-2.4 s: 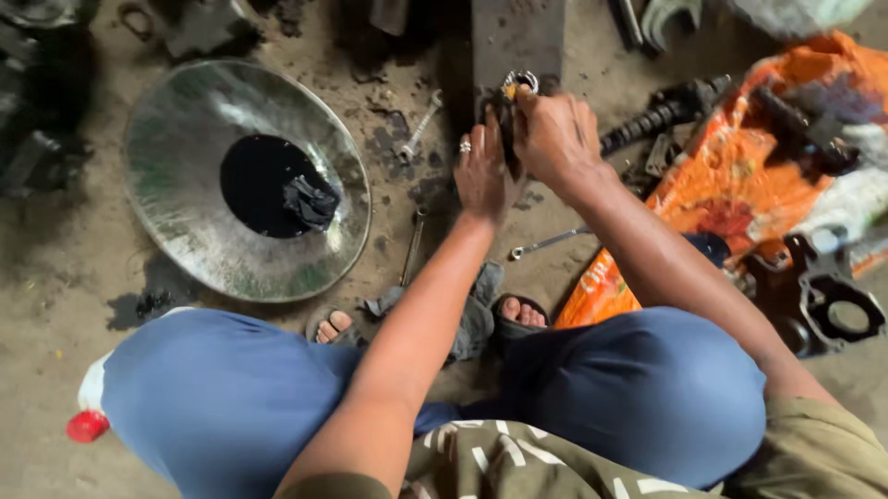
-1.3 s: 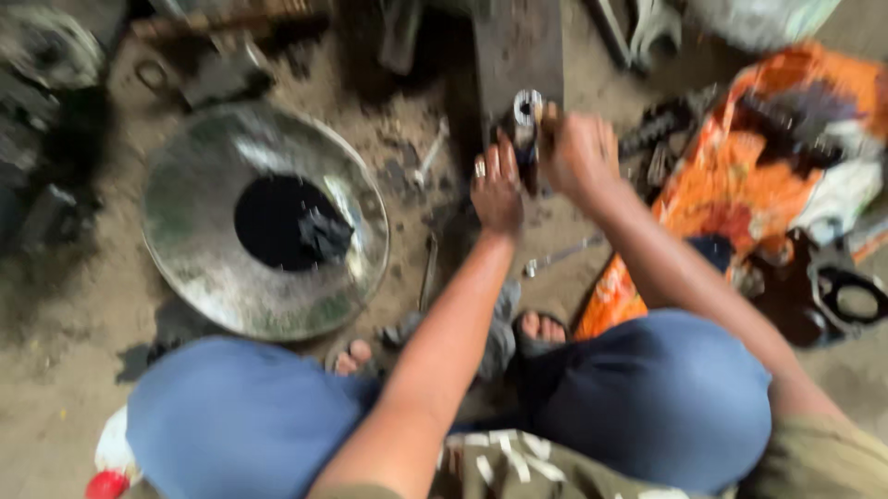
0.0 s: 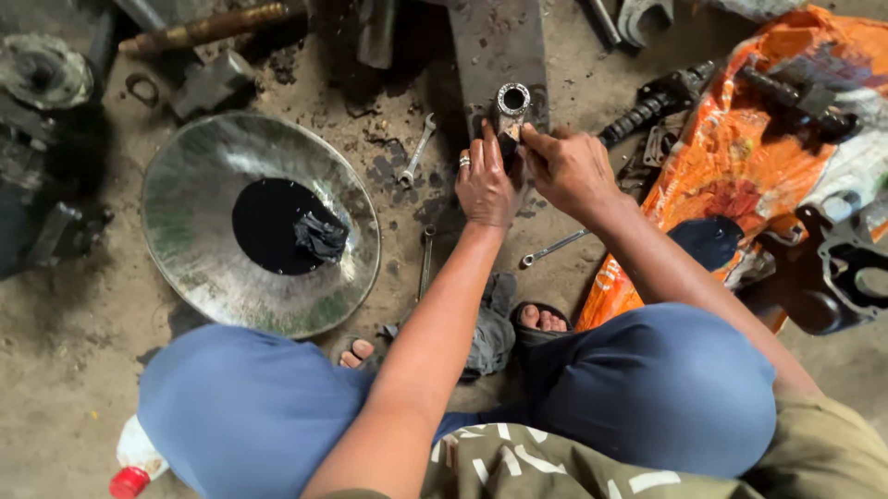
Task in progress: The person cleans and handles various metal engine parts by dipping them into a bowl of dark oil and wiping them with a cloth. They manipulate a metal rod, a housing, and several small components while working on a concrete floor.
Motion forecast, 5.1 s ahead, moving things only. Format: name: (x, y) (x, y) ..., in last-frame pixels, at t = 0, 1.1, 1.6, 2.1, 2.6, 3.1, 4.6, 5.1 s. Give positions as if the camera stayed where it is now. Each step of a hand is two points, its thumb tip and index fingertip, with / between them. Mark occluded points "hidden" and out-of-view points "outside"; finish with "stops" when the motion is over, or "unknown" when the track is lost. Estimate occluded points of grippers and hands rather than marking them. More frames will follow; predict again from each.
hacksaw blade with orange end: (518, 136) (523, 133) (521, 102) (501, 123) (521, 111) (536, 127) (536, 144) (534, 132)
left hand: (523, 160)/(483, 125) (513, 152)/(484, 122) (517, 158)/(482, 123) (523, 160)/(494, 126) (507, 156)/(488, 119) (521, 144)/(483, 118) (503, 132)/(515, 135) (523, 144)/(511, 144)
right hand: (525, 156)/(523, 135) (522, 150)/(525, 130) (522, 127)/(522, 110) (508, 137)/(511, 128) (524, 134)/(522, 114) (547, 125)/(541, 111) (531, 141)/(535, 124) (535, 142)/(541, 126)

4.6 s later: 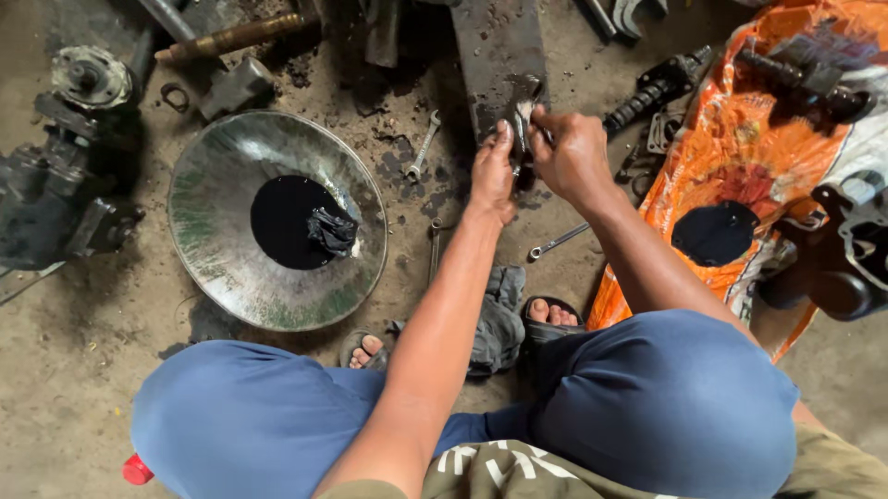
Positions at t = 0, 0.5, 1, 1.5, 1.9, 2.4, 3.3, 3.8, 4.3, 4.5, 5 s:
steel lever arm with splined eye: (519, 130) (522, 122) (525, 118) (527, 142) (553, 128) (562, 124) (572, 124) stops
hacksaw blade with orange end: (538, 130) (536, 118) (535, 110) outside (570, 120) (591, 98) (604, 121) (600, 101) (599, 105) (597, 95) (595, 95)
left hand: (505, 122)/(518, 124) (527, 133)/(515, 134) (510, 141)/(539, 125) (536, 148)/(531, 159) (549, 123)/(553, 133) (571, 123)/(549, 132) (570, 119)/(569, 124) (565, 121)/(556, 128) (561, 115)/(571, 123) stops
right hand: (533, 127)/(536, 110) (537, 128)/(542, 112) (535, 114)/(535, 107) outside (576, 131)/(577, 116) (597, 109)/(595, 96) (598, 117)/(598, 113) (605, 101)/(605, 104) (599, 102)/(599, 106) (601, 93)/(600, 93) (599, 98)/(598, 96)

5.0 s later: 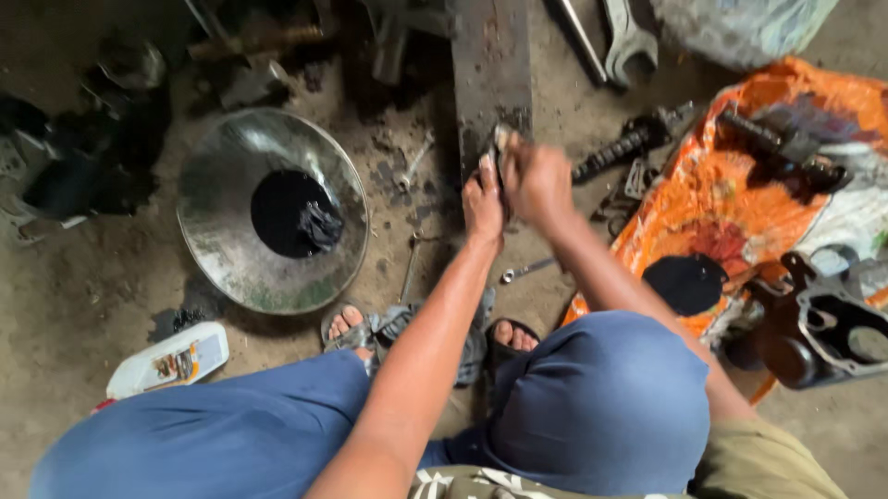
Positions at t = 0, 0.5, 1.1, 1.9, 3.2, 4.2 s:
steel lever arm with splined eye: (495, 161) (496, 154) (501, 147) (504, 156) (498, 147) (499, 143)
hacksaw blade with orange end: (506, 141) (510, 140) (532, 133) (523, 150) (532, 133) (523, 151)
left hand: (486, 155)/(500, 162) (490, 153)/(492, 164) (499, 154)/(492, 165) (499, 156)/(493, 167) stops
right hand: (507, 145)/(511, 143) (510, 144)/(511, 133) (528, 140)/(535, 148) (532, 150)/(529, 148) (532, 125)/(537, 126) (526, 158)/(530, 147)

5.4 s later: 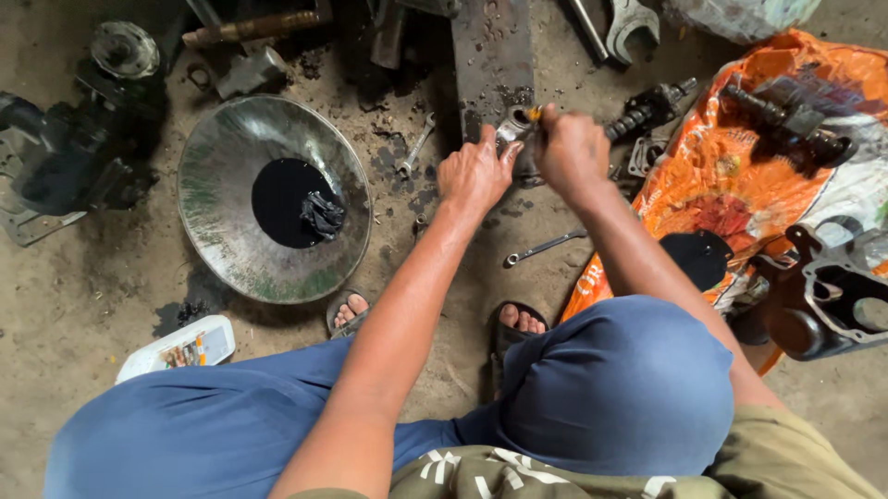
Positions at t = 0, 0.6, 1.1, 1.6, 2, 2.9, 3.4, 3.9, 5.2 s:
steel lever arm with splined eye: (511, 136) (511, 129) (509, 133) (508, 135) (505, 122) (512, 138) (519, 142) (503, 132) (519, 158)
hacksaw blade with orange end: (536, 116) (522, 126) (501, 117) (501, 129) (506, 119) (509, 148) (519, 134) (513, 125) (535, 146)
left hand: (518, 149)/(487, 144) (508, 167)/(495, 137) (501, 163)/(501, 151) (505, 159)/(497, 136) (505, 154)/(494, 141) (510, 165)/(504, 154) (513, 163)/(508, 156) (504, 153)/(499, 145) (502, 195)/(503, 154)
right hand: (541, 122)/(551, 134) (529, 151)/(528, 134) (519, 142)/(520, 132) (516, 135)/(522, 137) (516, 134)/(519, 132) (528, 144)/(528, 143) (531, 135)/(531, 135) (525, 132)/(523, 121) (549, 121)/(546, 113)

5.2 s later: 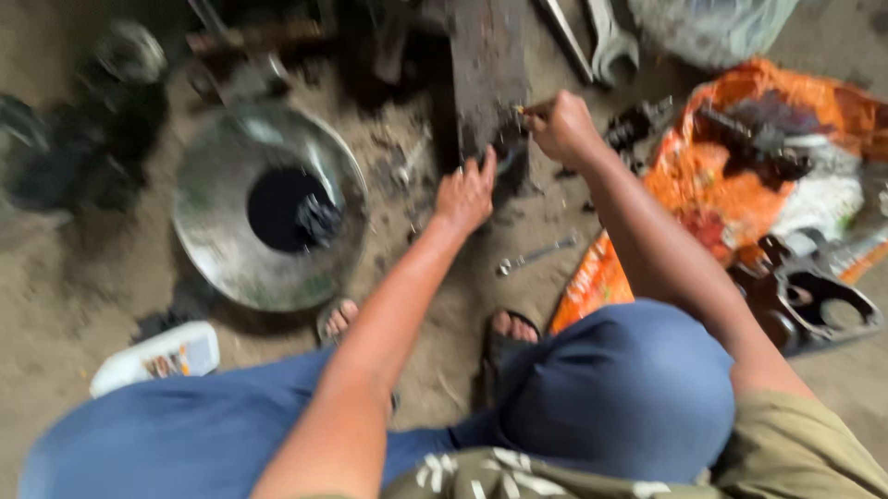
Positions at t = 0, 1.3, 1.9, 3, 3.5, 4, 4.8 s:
steel lever arm with splined eye: (502, 144) (388, 176) (340, 132) (130, 210) (138, 203) (155, 218) (146, 233)
hacksaw blade with orange end: (527, 112) (359, 172) (368, 191) (150, 291) stops
small oil-soaked dark rag: (318, 220) (318, 220) (318, 220) (305, 193) (239, 179) (277, 152) (245, 183)
left hand: (485, 180)/(487, 139) (386, 203)/(392, 213) (324, 142)/(345, 127) (86, 195)/(140, 202) (86, 202)/(149, 183) (135, 219)/(167, 226) (158, 241)/(165, 228)
right hand: (531, 107)/(529, 100) (427, 145)/(425, 130) (439, 187)/(444, 168) (216, 238)/(196, 209) (106, 229)/(92, 199) (176, 178)/(189, 169) (115, 213)/(115, 196)

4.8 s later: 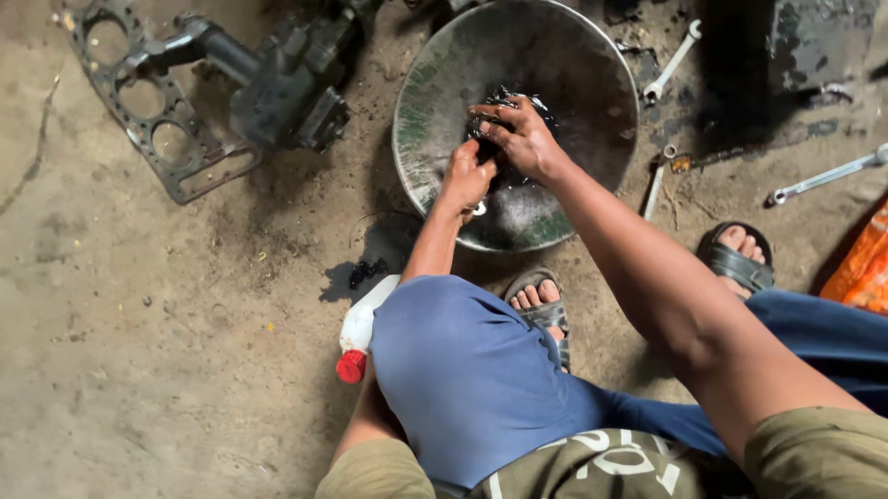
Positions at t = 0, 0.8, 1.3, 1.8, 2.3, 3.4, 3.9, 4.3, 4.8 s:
steel lever arm with splined eye: (481, 155) (468, 141) (468, 147) (459, 152) (455, 170) (469, 164) (465, 132) (424, 121) (454, 133)
small oil-soaked dark rag: (497, 119) (543, 117) (485, 127) (515, 130) (486, 137) (479, 123) (482, 128) (478, 179) (494, 108)
left hand: (497, 162)/(497, 148) (484, 148)/(472, 141) (471, 161)/(464, 142) (469, 147)/(466, 152) (452, 138)/(457, 139) (450, 113)/(477, 121) (437, 103)/(469, 103) (378, 94)/(410, 76) (409, 93)/(453, 85)
right hand: (482, 125)/(477, 107) (528, 157)/(521, 126) (487, 142)/(478, 103) (510, 139)/(515, 122) (473, 121)/(467, 126) (476, 122)/(482, 103) (492, 102)/(493, 89) (491, 179)/(478, 157) (489, 117)/(494, 93)

